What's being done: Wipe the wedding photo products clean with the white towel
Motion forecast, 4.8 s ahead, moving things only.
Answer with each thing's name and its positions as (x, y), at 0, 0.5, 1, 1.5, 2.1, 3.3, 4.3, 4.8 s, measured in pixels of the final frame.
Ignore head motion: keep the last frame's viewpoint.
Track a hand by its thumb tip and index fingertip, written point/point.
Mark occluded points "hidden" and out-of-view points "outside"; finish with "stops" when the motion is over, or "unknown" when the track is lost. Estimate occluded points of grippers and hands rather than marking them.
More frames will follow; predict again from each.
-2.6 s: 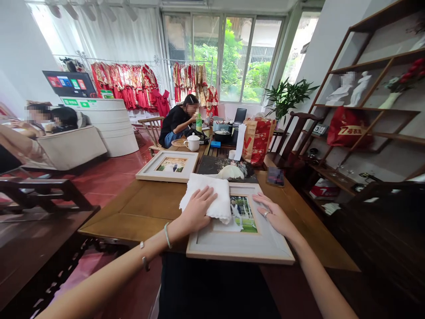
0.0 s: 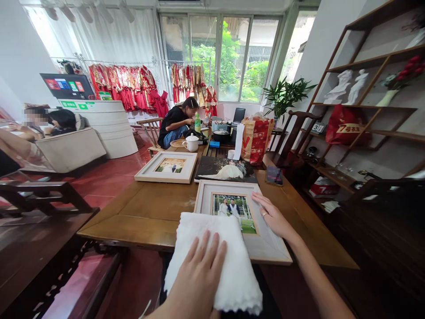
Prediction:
white towel: (212, 257) (212, 190) (227, 255) (219, 199) (249, 257) (227, 199) (231, 193) (238, 240)
left hand: (205, 304)/(225, 246) (214, 208)/(220, 187) (231, 295)/(239, 241) (220, 221)/(229, 198) (256, 298)/(262, 248) (230, 213)/(242, 200) (228, 200)/(247, 200) (243, 270)/(255, 235)
right hand: (260, 209)/(249, 198) (261, 216)/(250, 204) (260, 211)/(249, 198) (261, 213)/(251, 200) (256, 209)/(248, 197) (256, 215)/(248, 205) (260, 220)/(252, 214) (258, 214)/(249, 205)

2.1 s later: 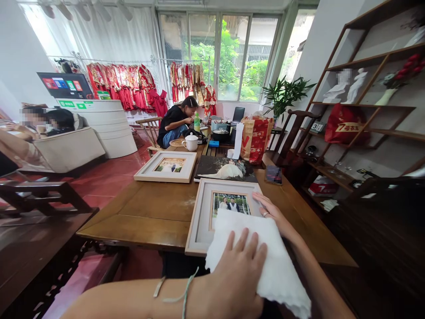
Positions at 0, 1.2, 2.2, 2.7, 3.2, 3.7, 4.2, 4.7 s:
white towel: (252, 253) (230, 198) (234, 192) (241, 238) (229, 198) (245, 252) (223, 193) (229, 239)
left hand: (260, 293)/(265, 245) (233, 211)/(244, 199) (230, 199)/(249, 199) (247, 266)/(258, 232) (238, 216)/(243, 195) (261, 285)/(262, 242) (231, 209)/(237, 191) (245, 271)/(255, 239)
right hand: (258, 207)/(250, 196) (258, 214)/(250, 203) (262, 218)/(254, 212) (260, 212)/(251, 203) (262, 216)/(252, 206) (259, 208)/(250, 198) (263, 216)/(253, 204) (261, 210)/(252, 199)

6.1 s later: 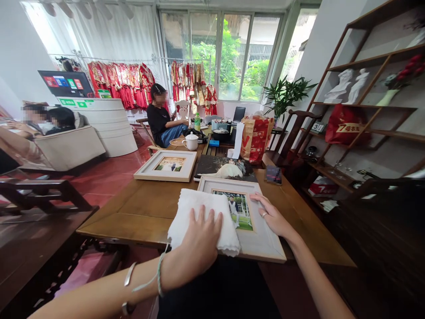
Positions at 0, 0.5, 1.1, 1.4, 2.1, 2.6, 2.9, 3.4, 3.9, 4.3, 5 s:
white towel: (204, 222) (208, 188) (205, 215) (210, 188) (218, 224) (216, 191) (215, 202) (229, 218) (241, 231) (225, 204) (230, 212)
left hand: (212, 244)/(222, 215) (214, 205)/(223, 186) (206, 239)/(225, 216) (221, 202)/(226, 188) (226, 253)/(242, 227) (222, 208)/(233, 191) (225, 219)/(232, 211) (246, 244)/(248, 216) (256, 260)/(264, 234) (233, 217)/(241, 203) (230, 226)/(249, 222)

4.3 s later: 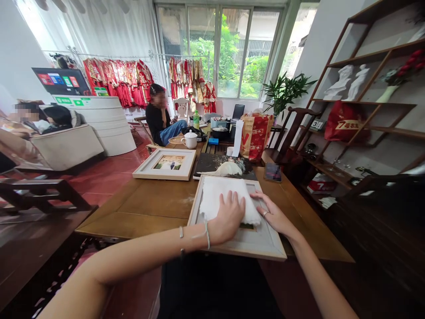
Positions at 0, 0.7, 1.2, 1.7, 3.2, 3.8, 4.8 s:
white towel: (228, 200) (233, 209) (218, 190) (220, 226) (215, 205) (213, 215) (220, 207)
left hand: (236, 214)/(244, 199) (234, 223)/(253, 219) (219, 205)/(234, 191) (223, 242)/(243, 218) (221, 226)/(236, 205) (215, 242)/(235, 215) (231, 232)/(243, 209)

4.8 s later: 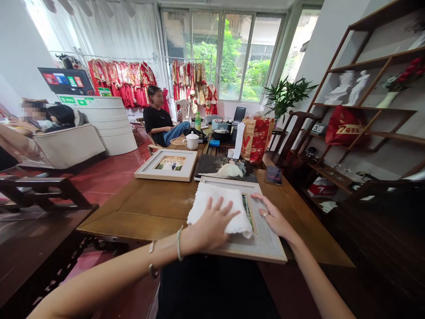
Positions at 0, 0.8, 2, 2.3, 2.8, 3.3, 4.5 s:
white towel: (219, 209) (225, 195) (234, 207) (250, 246) (228, 193) (224, 226) (208, 235)
left hand: (228, 233)/(240, 211) (235, 213)/(243, 194) (244, 231)/(251, 208) (272, 277)/(272, 240) (236, 205)/(244, 195) (231, 242)/(242, 227) (202, 266)/(234, 236)
right hand: (261, 211)/(252, 196) (258, 212)/(252, 198) (255, 206)/(251, 193) (255, 203)/(250, 191) (256, 208)/(250, 194) (257, 206)/(251, 192) (260, 208)/(253, 192)

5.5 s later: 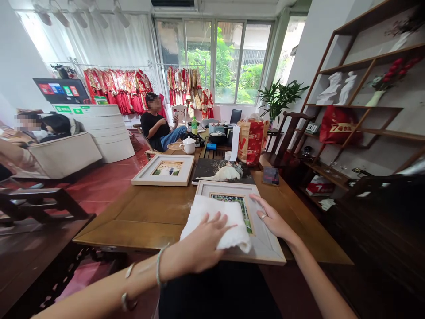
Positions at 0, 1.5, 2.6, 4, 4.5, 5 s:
white towel: (216, 223) (217, 216) (224, 212) (232, 221) (226, 212) (225, 221)
left hand: (221, 249)/(239, 226) (224, 232)/(234, 215) (236, 230)/(243, 219) (245, 231)/(249, 218) (236, 230)/(245, 215) (236, 232)/(242, 222)

